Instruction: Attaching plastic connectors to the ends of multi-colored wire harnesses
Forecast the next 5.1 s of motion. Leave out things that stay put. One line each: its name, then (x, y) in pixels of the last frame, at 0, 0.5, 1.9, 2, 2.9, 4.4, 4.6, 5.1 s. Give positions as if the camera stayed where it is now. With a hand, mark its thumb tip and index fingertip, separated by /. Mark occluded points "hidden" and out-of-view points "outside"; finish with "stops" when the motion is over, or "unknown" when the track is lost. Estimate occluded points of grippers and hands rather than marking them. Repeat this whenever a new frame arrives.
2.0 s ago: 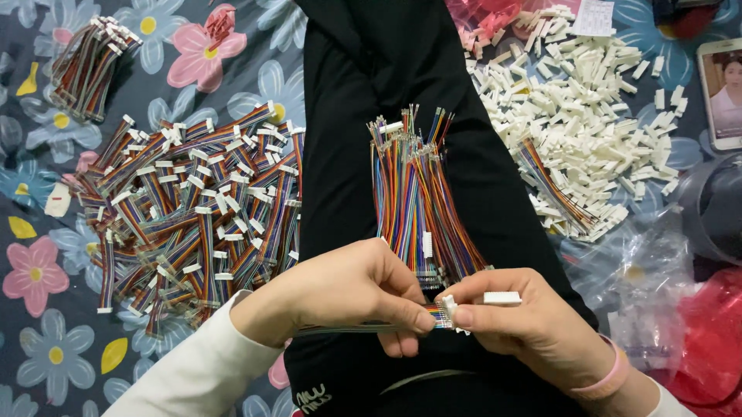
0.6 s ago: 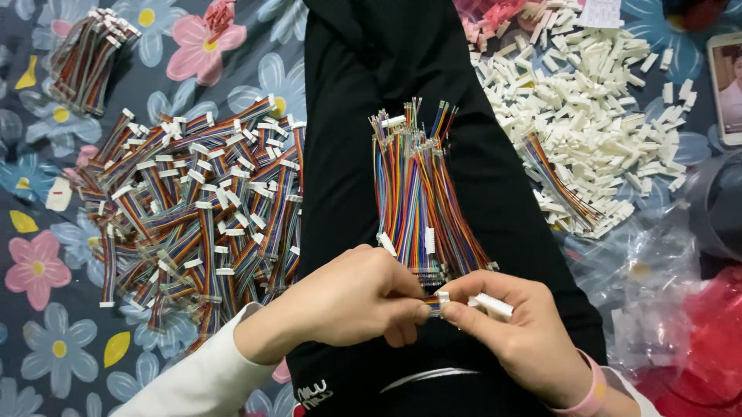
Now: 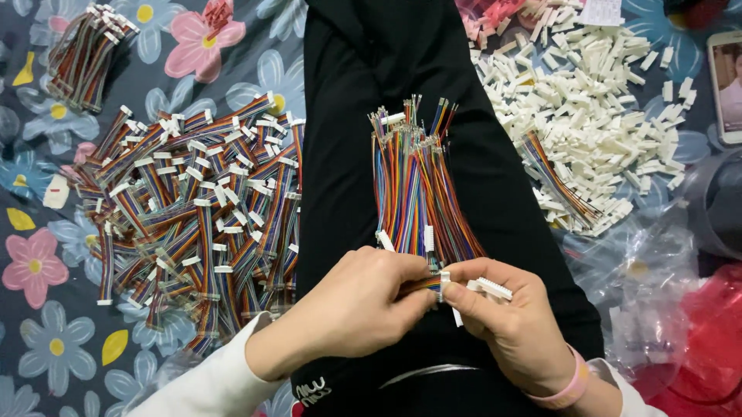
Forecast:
rainbow wire harness: (377, 301) (264, 250) (268, 272) stops
rainbow wire harness: hidden hidden (463, 196) (458, 204) (414, 328) (405, 335) stops
white plastic connector: (445, 284) (300, 212) hidden hidden hidden hidden hidden hidden
handful of white connectors: (492, 290) (578, 266) (525, 293) (516, 300) (532, 259) (522, 279) (521, 279) (519, 272)
left hand: (434, 295)/(400, 305) (293, 233)/(288, 220) (475, 285)/(492, 259) (473, 284)/(490, 265) (472, 286)/(453, 311) (458, 291)/(457, 309) (459, 293)/(457, 320) (459, 287)/(463, 305)
right hand: (447, 290)/(442, 284) (524, 242)/(507, 255) (473, 287)/(503, 326) (464, 291)/(493, 327) (461, 250)/(452, 259) (463, 261)/(442, 271) (454, 265)/(443, 269) (463, 256)/(441, 272)

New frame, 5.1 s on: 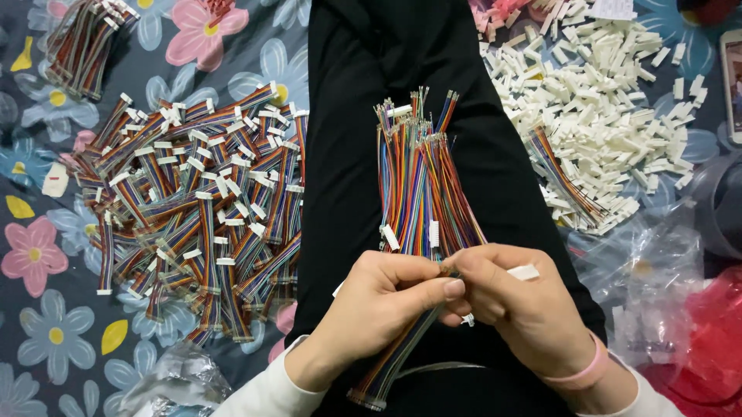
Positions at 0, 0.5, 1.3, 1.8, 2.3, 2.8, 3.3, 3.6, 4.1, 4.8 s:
rainbow wire harness: (406, 339) (406, 338) (374, 336) (374, 334) (378, 338) (364, 318) (363, 320) (366, 318) (370, 313) (381, 298)
white plastic connector: hidden hidden hidden hidden (438, 298) (456, 300) (450, 302) (447, 296) (441, 295) (450, 284)
handful of white connectors: (522, 273) (521, 273) (489, 292) (488, 306) (494, 295) (507, 291) (502, 292) (500, 290) (495, 298) (505, 291)
left hand: (461, 288)/(464, 306) (457, 288)/(464, 295) (430, 307)/(444, 309) (434, 313)/(446, 321) (438, 330)/(450, 332) (432, 318)/(423, 330) (433, 317)/(418, 332) (435, 312)/(414, 329) (436, 314)/(419, 332) (425, 301)/(406, 301)
right hand: (465, 256)/(442, 272) (466, 257)/(446, 272) (464, 265)/(447, 265) (443, 295)/(437, 293) (444, 304)/(430, 297) (461, 304)/(447, 298) (453, 303)/(438, 301) (451, 299)/(441, 294) (443, 303)/(440, 301) (452, 290)/(446, 280)

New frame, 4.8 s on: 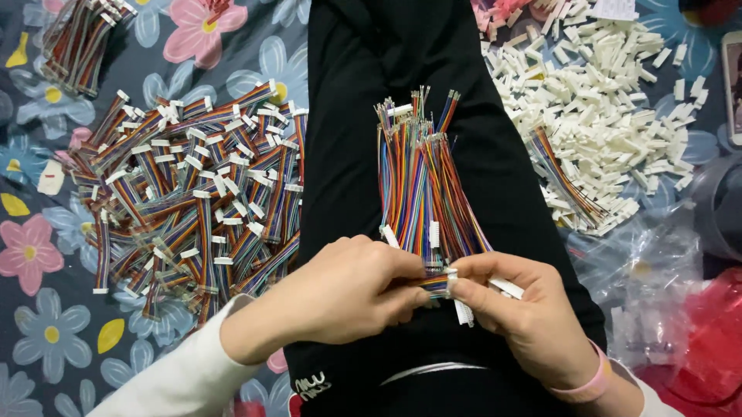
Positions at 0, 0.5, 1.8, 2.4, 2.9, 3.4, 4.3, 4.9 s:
rainbow wire harness: (383, 295) (382, 297) (389, 305) (324, 253) (279, 216) stops
rainbow wire harness: hidden hidden (463, 211) (463, 212) (482, 222) (447, 198) (421, 296) (425, 323)
white plastic connector: (451, 281) (447, 281) (452, 289) (360, 218) (286, 161) stops
handful of white connectors: (506, 288) (498, 288) (504, 294) (543, 278) (535, 287) (526, 297) (523, 292) (521, 287)
left hand: (426, 298)/(407, 298) (434, 299)/(405, 314) (413, 277)/(400, 289) (321, 224)/(318, 192) (469, 279)/(471, 284) (494, 269)/(504, 260) (448, 223)/(462, 238) (478, 282)/(472, 305)
right hand: (453, 287)/(447, 277) (451, 286)/(444, 274) (452, 292)/(446, 291) (491, 275)/(490, 262) (504, 272)/(516, 289) (475, 282)/(484, 320) (486, 269)/(460, 265) (478, 240)/(463, 259)

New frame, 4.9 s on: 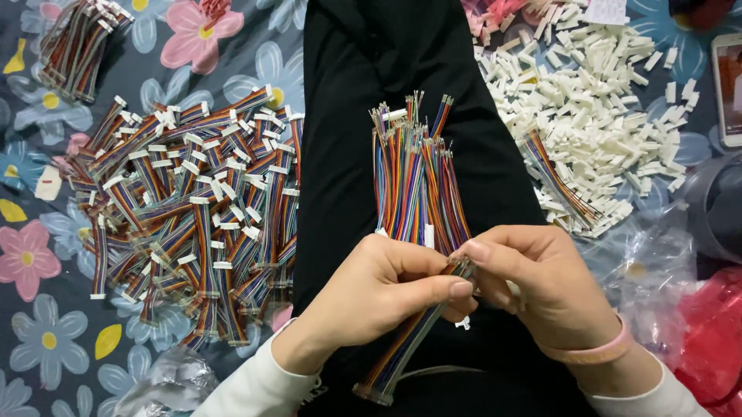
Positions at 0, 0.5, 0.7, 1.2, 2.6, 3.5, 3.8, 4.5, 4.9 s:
rainbow wire harness: (417, 329) (414, 329) (415, 326) (414, 323) (418, 320) (388, 307) (392, 323) (387, 331) (391, 340)
white plastic connector: hidden hidden hidden hidden hidden (461, 252) (457, 262) (448, 286) (446, 299)
handful of white connectors: (514, 292) (511, 291) (511, 287) (505, 293) hidden (495, 280) (492, 284) (492, 283) (493, 295)
left hand: (470, 287)/(464, 310) (466, 288)/(466, 304) (464, 287)/(468, 299) (463, 281)/(463, 299) (460, 276)/(469, 286) (435, 274)/(445, 276) (446, 303)/(461, 301) (446, 325)/(452, 332) (453, 343)/(458, 350)
right hand: (471, 245)/(456, 265) (468, 247)/(480, 281) (468, 244)/(462, 275) (469, 246)/(444, 261) (469, 235)/(444, 258) (462, 252)/(442, 240) (456, 261)/(442, 240) (456, 288)/(437, 270) (443, 305)/(430, 312)

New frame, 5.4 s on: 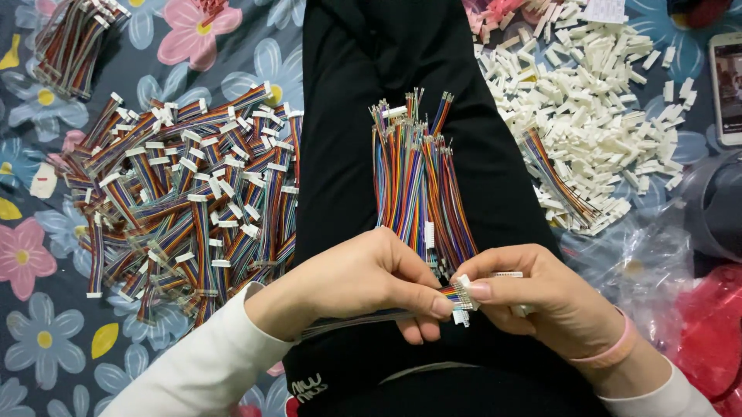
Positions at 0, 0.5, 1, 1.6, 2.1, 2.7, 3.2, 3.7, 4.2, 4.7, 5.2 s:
rainbow wire harness: (380, 316) (379, 313) (376, 313) (374, 317) (371, 316) (371, 312) (380, 293) (360, 286) (242, 246) stops
rainbow wire harness: hidden hidden hidden hidden hidden hidden hidden (453, 208) (462, 226) (465, 199) (465, 196)
white plastic connector: (464, 287) (467, 287) (461, 290) (457, 297) (448, 288) (441, 293) (448, 281) (424, 259) (281, 212) stops
handful of white connectors: (510, 286) (512, 288) (507, 280) (506, 286) (499, 285) (491, 297) (497, 286) (509, 269) (536, 288) (534, 316) (509, 294)
left hand: (449, 312)/(446, 322) (448, 307)/(446, 321) (447, 308)/(443, 319) (444, 313)/(436, 327) (436, 307)/(425, 324) (428, 305)/(411, 327) (431, 299)/(411, 302) (418, 276)/(413, 295) (407, 261)/(412, 261) (473, 258)/(450, 270) (481, 269)/(492, 263)
right hand: (470, 289)/(456, 286) (471, 287)/(453, 283) (468, 292)/(450, 287) (463, 296)/(449, 294) (452, 291)/(446, 288) (442, 298)/(439, 296) (449, 286)/(443, 276) (457, 259)/(448, 255) (487, 285)/(486, 303) (497, 281)/(468, 308) (462, 289)/(464, 311)

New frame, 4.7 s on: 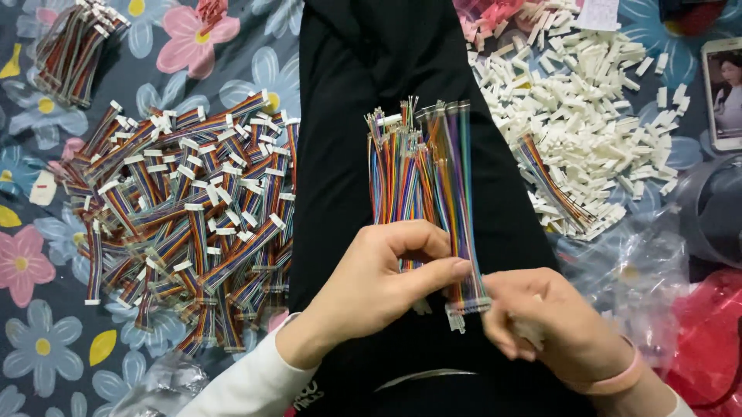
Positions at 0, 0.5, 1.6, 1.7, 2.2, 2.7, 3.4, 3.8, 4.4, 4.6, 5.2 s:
rainbow wire harness: (459, 208) (460, 205) (414, 325) (413, 324) (412, 315) (398, 293) (390, 323) (393, 330) (383, 317) (378, 315) (374, 318)
white plastic connector: hidden hidden hidden hidden hidden (473, 256) (455, 287) (451, 293) (466, 298) (464, 300) (457, 305)
handful of white connectors: (529, 324) (505, 301) (533, 268) (532, 270) (526, 264) (501, 274) (496, 278) (499, 305) (503, 300) (504, 299) (508, 294)
left hand: (467, 267)/(445, 279) (475, 278)/(487, 271) (460, 286)/(468, 294) (456, 283)/(464, 298) (461, 276)/(464, 292) (436, 257)/(454, 253) (443, 311)/(456, 318) (451, 326)/(465, 333) (446, 315)/(443, 330) (446, 311)/(441, 325) (436, 319)/(430, 332)
right hand: (492, 289)/(464, 316) (458, 297)/(460, 319) (477, 245)/(444, 262) (479, 248)/(441, 259) (469, 241)/(453, 251) (516, 230)/(464, 217) (463, 285)/(456, 275) (458, 306)/(435, 309) (471, 300)/(452, 301) (469, 297)/(448, 293) (461, 304)/(443, 300)

